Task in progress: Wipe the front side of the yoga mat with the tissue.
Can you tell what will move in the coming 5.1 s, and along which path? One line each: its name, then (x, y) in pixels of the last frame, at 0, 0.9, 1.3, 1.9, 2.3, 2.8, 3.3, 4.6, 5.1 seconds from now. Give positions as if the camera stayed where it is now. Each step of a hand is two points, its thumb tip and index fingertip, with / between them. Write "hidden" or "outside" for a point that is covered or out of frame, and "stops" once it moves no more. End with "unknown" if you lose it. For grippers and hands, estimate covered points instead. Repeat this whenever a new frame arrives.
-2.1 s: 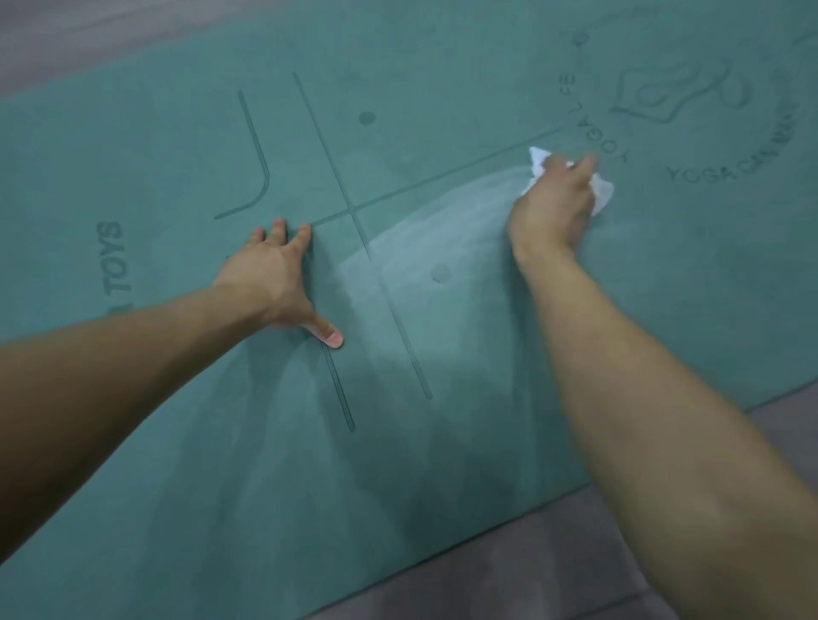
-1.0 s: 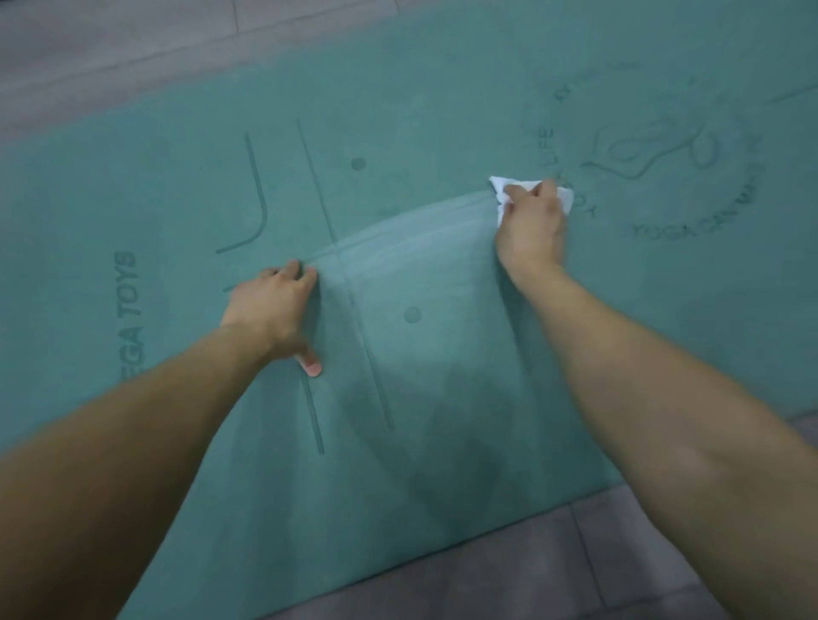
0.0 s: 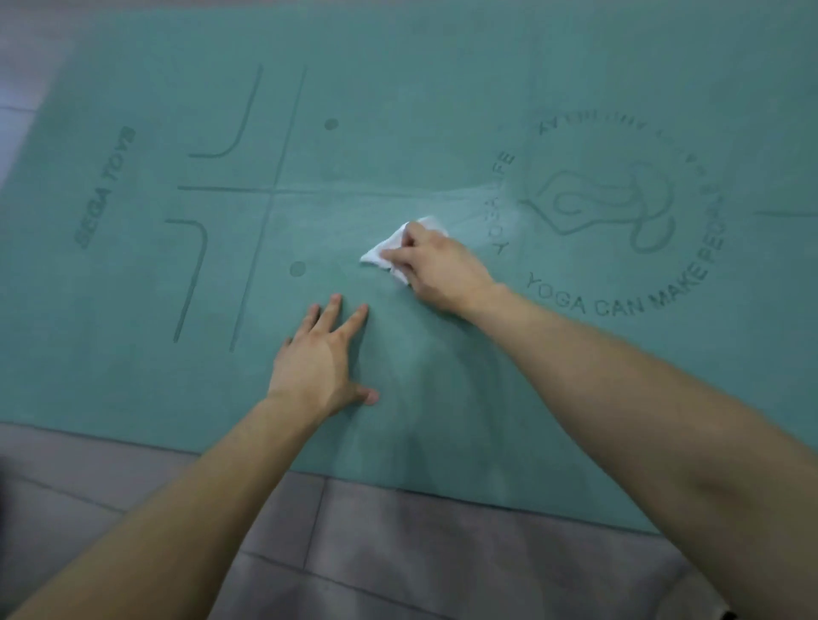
white tissue: (396, 247) (514, 229) (429, 327) (390, 329) (372, 396) (330, 414) (321, 335) (405, 412) (469, 429)
left hand: (386, 402)/(364, 295) (391, 397)/(343, 325) (396, 411)/(349, 304) (401, 403)/(350, 299) (364, 458)/(318, 354) (327, 466)/(287, 373) (330, 465)/(288, 372) (350, 501)/(363, 435) (342, 490)/(360, 440)
right hand: (398, 268)/(387, 260) (529, 241)/(523, 220) (427, 354)/(413, 347) (402, 347)/(400, 340) (382, 423)/(370, 413) (346, 427)/(344, 411) (337, 348)/(323, 333) (419, 442)/(413, 409) (483, 464)/(477, 435)

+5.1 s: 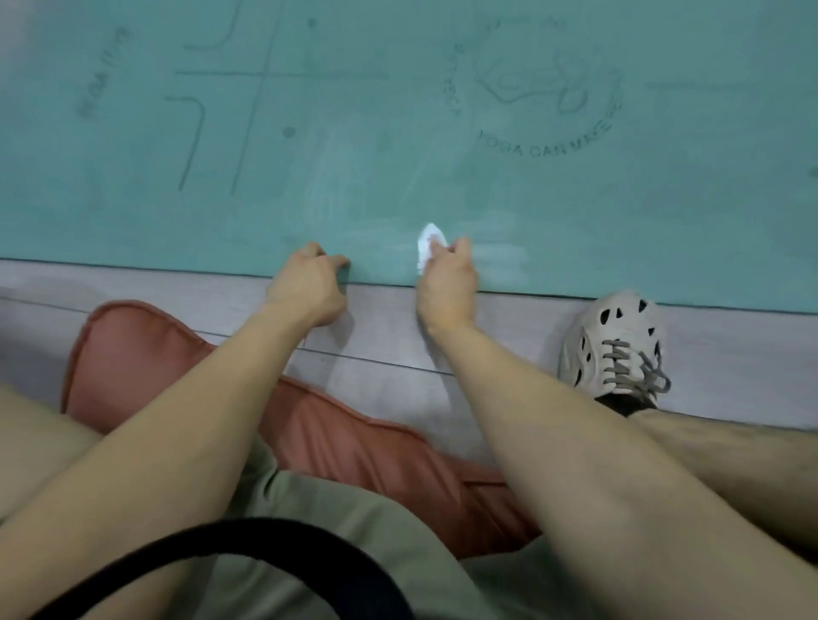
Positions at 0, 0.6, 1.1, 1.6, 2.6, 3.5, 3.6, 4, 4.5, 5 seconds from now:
white tissue: (431, 244) (377, 256) (488, 235) (572, 187) (437, 204) (546, 180) (542, 180) (449, 167) (470, 142) (469, 122)
left hand: (329, 293)/(342, 264) (341, 291)/(339, 265) (356, 272)/(362, 248) (356, 257)/(356, 248) (403, 249)/(380, 207) (461, 178)/(459, 152) (454, 162)/(452, 140) (435, 151)/(444, 125) (423, 149)/(446, 116) (415, 149)/(435, 89)
right hand: (442, 269)/(437, 253) (394, 280)/(383, 258) (502, 255)/(493, 238) (589, 205)/(578, 192) (460, 218)/(447, 211) (547, 204)/(545, 191) (549, 205)/(544, 186) (460, 184)/(448, 169) (479, 160)/(470, 146) (484, 142)/(474, 129)

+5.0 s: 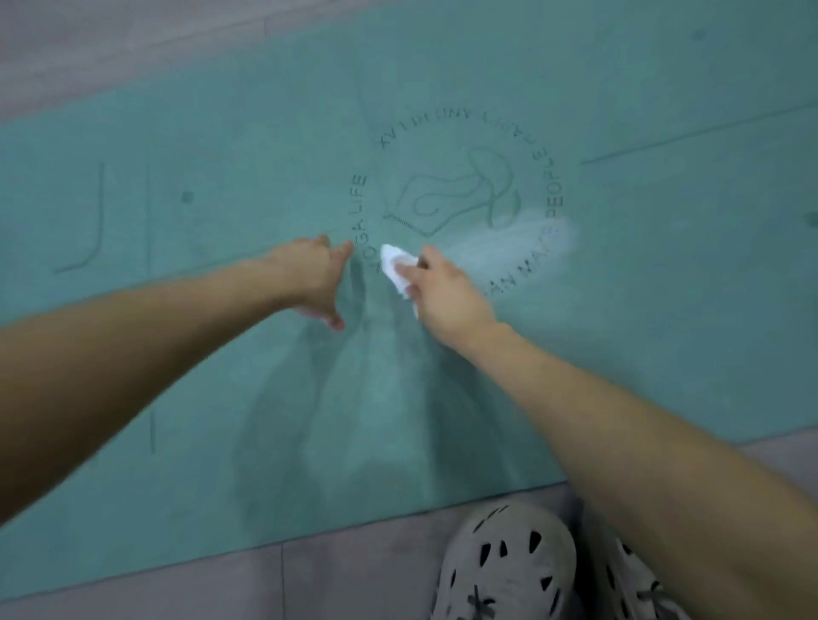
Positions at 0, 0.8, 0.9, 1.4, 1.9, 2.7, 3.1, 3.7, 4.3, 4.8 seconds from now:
white tissue: (399, 268) (526, 226) (506, 223) (471, 199) (513, 184) (495, 201) (493, 205) (586, 216) (599, 188) (637, 233)
left hand: (346, 334)/(348, 242) (363, 328)/(313, 233) (367, 325)/(310, 230) (362, 325)/(298, 231) (359, 331)/(296, 239) (495, 302)/(465, 185) (495, 301)/(467, 186) (469, 346)/(446, 251) (448, 352)/(413, 282) (443, 345)/(410, 279)
right hand: (423, 288)/(408, 270) (526, 241)/(527, 225) (506, 235)/(510, 222) (488, 216)/(482, 199) (524, 199)/(520, 188) (514, 212)/(496, 204) (510, 225)/(497, 216) (596, 231)/(592, 220) (606, 210)/(611, 194) (645, 259)/(640, 241)

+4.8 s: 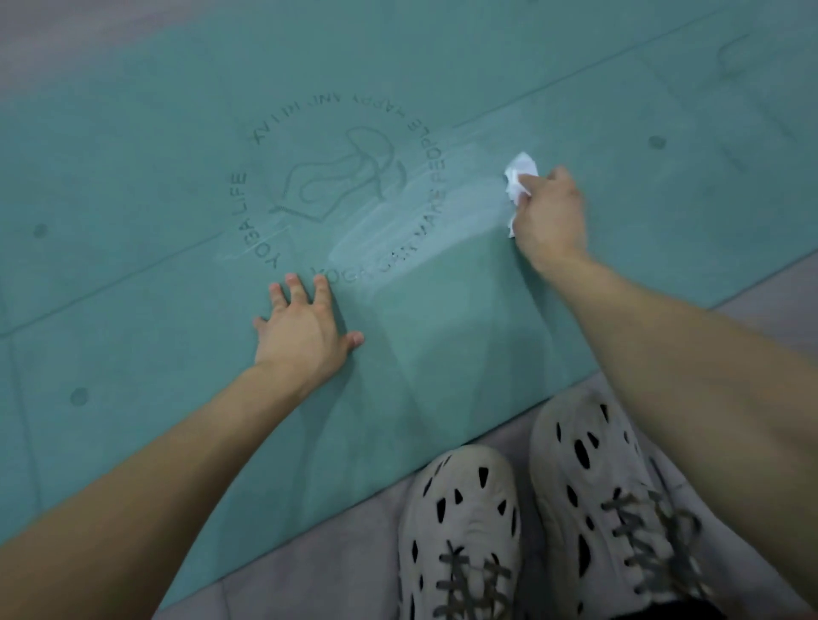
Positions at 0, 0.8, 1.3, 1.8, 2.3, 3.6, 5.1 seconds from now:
white tissue: (520, 182) (359, 322) (341, 330) (406, 327) (414, 346) (568, 337) (576, 287)
left hand: (362, 330)/(314, 270) (385, 383)/(339, 307) (372, 424)/(323, 323) (366, 425)/(322, 341) (372, 428)/(326, 340) (421, 466)/(376, 329) (409, 345)/(389, 304)
right hand: (533, 204)/(526, 189) (370, 339)/(354, 325) (367, 355)/(352, 340) (430, 356)/(407, 335) (431, 379)/(422, 356) (586, 355)/(573, 330) (593, 312)/(576, 283)

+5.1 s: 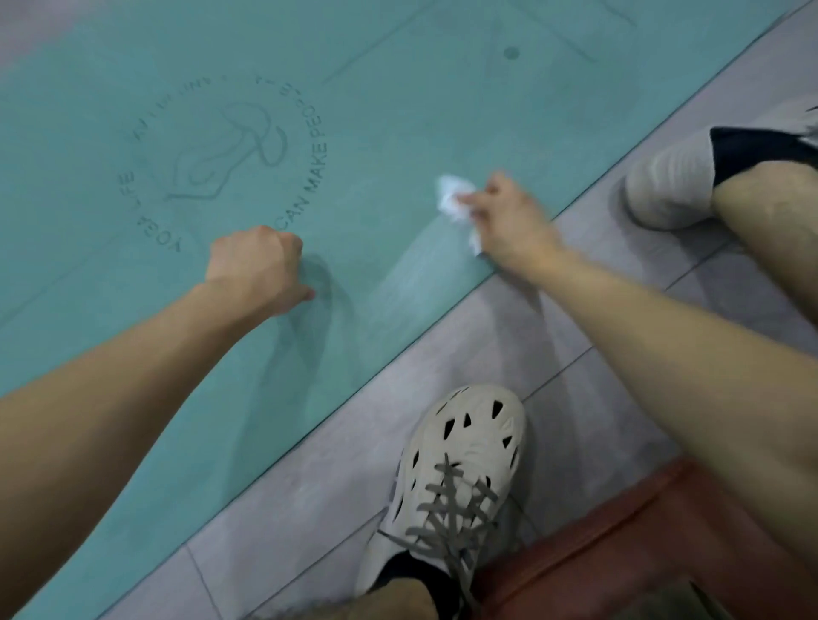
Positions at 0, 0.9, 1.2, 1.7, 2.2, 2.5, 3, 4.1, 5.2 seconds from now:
white tissue: (458, 202) (461, 228) (576, 140) (561, 145) (537, 139) (421, 196) (379, 199) (530, 148) (489, 164)
left hand: (314, 289)/(289, 257) (434, 196)/(421, 152) (435, 207)/(423, 151) (422, 235)/(424, 152) (409, 250)/(425, 155) (411, 242)/(385, 150) (408, 241)/(369, 157) (495, 84)/(494, 123) (357, 156)/(360, 189)
right hand: (476, 220)/(459, 199) (485, 252)/(465, 237) (595, 156)/(589, 143) (568, 148)/(568, 145) (539, 139)/(545, 141) (444, 211)/(428, 206) (388, 231)/(389, 204) (580, 183)/(573, 136) (510, 130)/(526, 121)

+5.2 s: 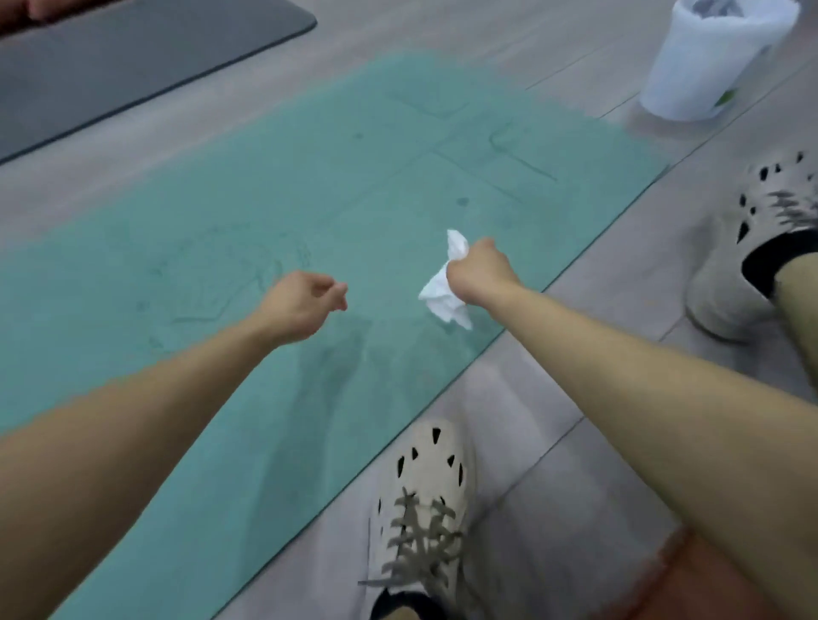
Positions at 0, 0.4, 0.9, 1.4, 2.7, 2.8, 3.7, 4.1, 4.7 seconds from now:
white tissue: (447, 284) (426, 248) (407, 246) (408, 248) (344, 220) (359, 204) (373, 203) (378, 212) (408, 219)
left hand: (343, 282)/(345, 305) (337, 239)/(327, 230) (331, 251)/(340, 239) (336, 270)/(338, 259) (313, 234)/(309, 218) (312, 234)/(309, 217) (330, 209)/(335, 204) (339, 209)/(337, 195) (423, 274)/(372, 214)
right hand: (459, 260)/(474, 252) (403, 283)/(410, 248) (386, 265)/(401, 242) (385, 270)/(395, 238) (345, 241)/(329, 225) (367, 219)/(351, 203) (382, 218)/(366, 202) (381, 234)/(369, 215) (417, 239)/(399, 218)

